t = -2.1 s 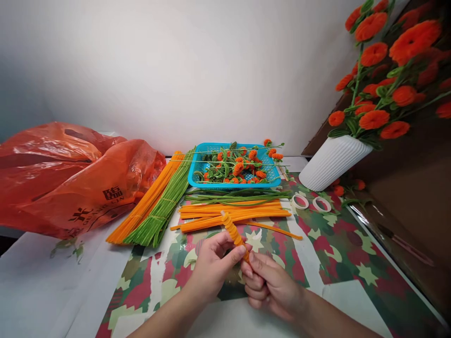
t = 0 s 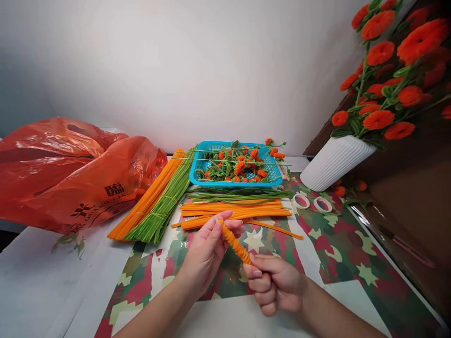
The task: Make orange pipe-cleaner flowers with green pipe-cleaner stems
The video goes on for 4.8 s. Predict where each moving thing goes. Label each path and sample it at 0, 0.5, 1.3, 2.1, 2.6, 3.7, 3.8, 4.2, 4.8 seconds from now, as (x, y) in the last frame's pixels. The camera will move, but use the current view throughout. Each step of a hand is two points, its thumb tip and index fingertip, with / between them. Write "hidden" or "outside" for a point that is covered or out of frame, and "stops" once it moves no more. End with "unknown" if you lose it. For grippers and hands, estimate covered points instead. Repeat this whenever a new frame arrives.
left hand: (221, 220)/(229, 215) (227, 222)/(229, 223) (218, 222)/(227, 225) (223, 222)/(222, 227) (222, 219)/(221, 225) (206, 222)/(204, 240) (207, 223)/(208, 233) (210, 227)/(216, 224) (240, 237)/(242, 230)
right hand: (250, 257)/(260, 276) (247, 249)/(256, 266) (253, 258)/(262, 279) (246, 250)/(249, 274) (245, 253)/(249, 277) (242, 259)/(243, 271) (244, 257)/(242, 267) (242, 256)/(242, 271) (255, 251)/(255, 269)

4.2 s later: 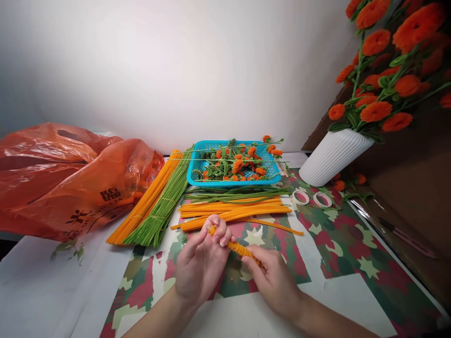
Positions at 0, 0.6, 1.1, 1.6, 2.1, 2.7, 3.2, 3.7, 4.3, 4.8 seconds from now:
coiled orange pipe cleaner: (237, 248) (241, 238) (239, 238) stops
left hand: (208, 229)/(214, 225) (239, 237)/(242, 229) (238, 237)/(239, 233) (241, 236)/(242, 227) (249, 243)/(249, 234) (246, 240)/(249, 231) (246, 243)/(248, 234) (247, 242)/(248, 239) (241, 234)/(241, 222) (242, 238)/(241, 231)
right hand: (243, 255)/(244, 270) (255, 250)/(256, 268) (252, 247)/(251, 271) (248, 248)/(249, 269) (251, 247)/(256, 270) (252, 244)/(256, 268) (251, 249)/(255, 271) (249, 248)/(253, 270) (251, 246)/(255, 268) (250, 249)/(252, 272)

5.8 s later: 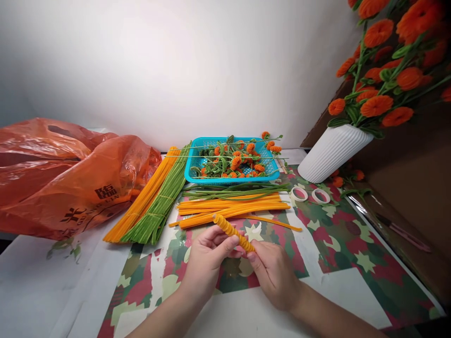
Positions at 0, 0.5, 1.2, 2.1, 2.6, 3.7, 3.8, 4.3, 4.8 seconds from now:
coiled orange pipe cleaner: (236, 235) (232, 231) (233, 233) (228, 246) (231, 234) (233, 230) (241, 232) (244, 244) (236, 234)
left hand: (239, 235)/(236, 231) (215, 215)/(221, 212) (218, 216)/(215, 222) (189, 212)/(195, 236) (199, 222)/(209, 214) (243, 235)/(240, 243) (241, 234)/(243, 241) (249, 255)/(251, 247) (241, 240)/(246, 230)
right hand: (249, 252)/(248, 266) (247, 243)/(256, 264) (246, 244)/(255, 259) (236, 252)/(243, 270) (239, 246)/(247, 260) (248, 243)/(253, 266) (250, 243)/(260, 265) (248, 252)/(257, 281) (249, 251)/(246, 264)

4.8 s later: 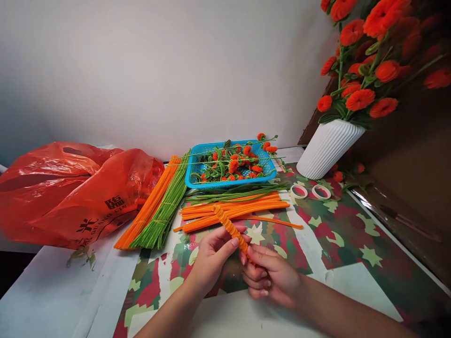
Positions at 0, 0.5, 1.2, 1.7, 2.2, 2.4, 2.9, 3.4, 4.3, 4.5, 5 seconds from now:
coiled orange pipe cleaner: (235, 234) (233, 232) (230, 234) (229, 233) (229, 234) (228, 234) (221, 226) (215, 231) (209, 235) (203, 231) (168, 217)
thin wooden stick: hidden hidden hidden hidden hidden hidden hidden hidden (245, 248) (243, 242) (247, 226)
left hand: (240, 239)/(245, 230) (243, 236)/(249, 236) (240, 239)/(243, 235) (240, 241)/(243, 237) (241, 241)/(243, 240) (240, 240)/(242, 243) (224, 225)/(229, 221) (252, 251)/(250, 247) (242, 249)/(236, 245) (232, 240)/(229, 238) (206, 214)/(203, 212)
right hand: (248, 250)/(245, 262) (246, 248)/(245, 261) (245, 250)/(246, 263) (246, 250)/(245, 264) (246, 250)/(245, 264) (245, 250)/(245, 263) (249, 237)/(244, 257) (250, 237)/(249, 258) (248, 244)/(256, 266) (253, 242)/(264, 261) (270, 231)/(283, 241)

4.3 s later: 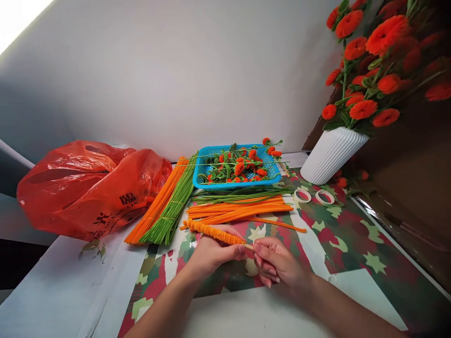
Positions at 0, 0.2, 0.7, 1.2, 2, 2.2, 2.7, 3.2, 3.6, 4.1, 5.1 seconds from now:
coiled orange pipe cleaner: (216, 233) (210, 228) (177, 214) (184, 219) (201, 193) (173, 193) (180, 208) (187, 210) (186, 215) (191, 212) (193, 218)
thin wooden stick: (249, 247) (248, 241) (252, 226) (247, 228) (241, 229) stops
green stem: hidden hidden hidden hidden hidden hidden (263, 210) (261, 204) (260, 206) (258, 203) (263, 203)
left hand: (247, 248)/(241, 244) (238, 239)/(234, 237) (213, 213)/(210, 211) (225, 219)/(222, 224) (203, 206)/(207, 208) (191, 204)/(196, 207) (199, 203)/(201, 198) (204, 209)/(204, 203) (209, 211)/(207, 204) (205, 207)/(210, 205) (213, 211)/(213, 208)
right hand: (253, 243)/(260, 265) (258, 241)/(268, 260) (275, 232)/(287, 242) (270, 229)/(273, 232) (237, 204)/(237, 204) (240, 197)/(238, 200) (234, 204)/(237, 211) (235, 204)/(236, 211) (234, 208)/(236, 217) (235, 208)/(237, 217) (242, 208)/(244, 217)

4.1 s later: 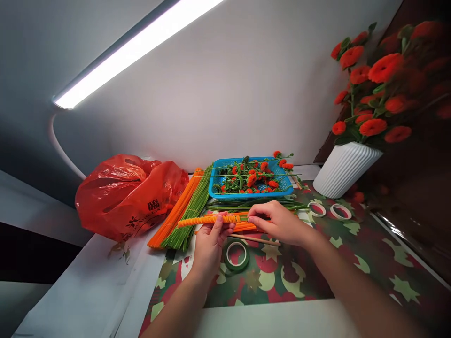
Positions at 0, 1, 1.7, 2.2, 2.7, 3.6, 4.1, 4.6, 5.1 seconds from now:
coiled orange pipe cleaner: (209, 220) (210, 225) (210, 224) (215, 226) (212, 218) (210, 218) stops
green stem: (271, 214) (277, 214) (276, 217) (272, 224) (271, 218) (265, 220) (261, 219) (259, 223) (254, 223)
left hand: (222, 216)/(225, 214) (229, 220)/(228, 217) (227, 218)/(228, 215) (232, 222)/(233, 220) (214, 214)/(218, 215) (214, 215)/(217, 215) (214, 216)/(217, 213) (215, 216)/(218, 215) (224, 219)/(223, 216)
right hand: (250, 218)/(251, 227) (256, 218)/(258, 227) (255, 218)/(256, 226) (251, 224)/(252, 233) (256, 221)/(262, 231) (252, 225)/(255, 233) stops

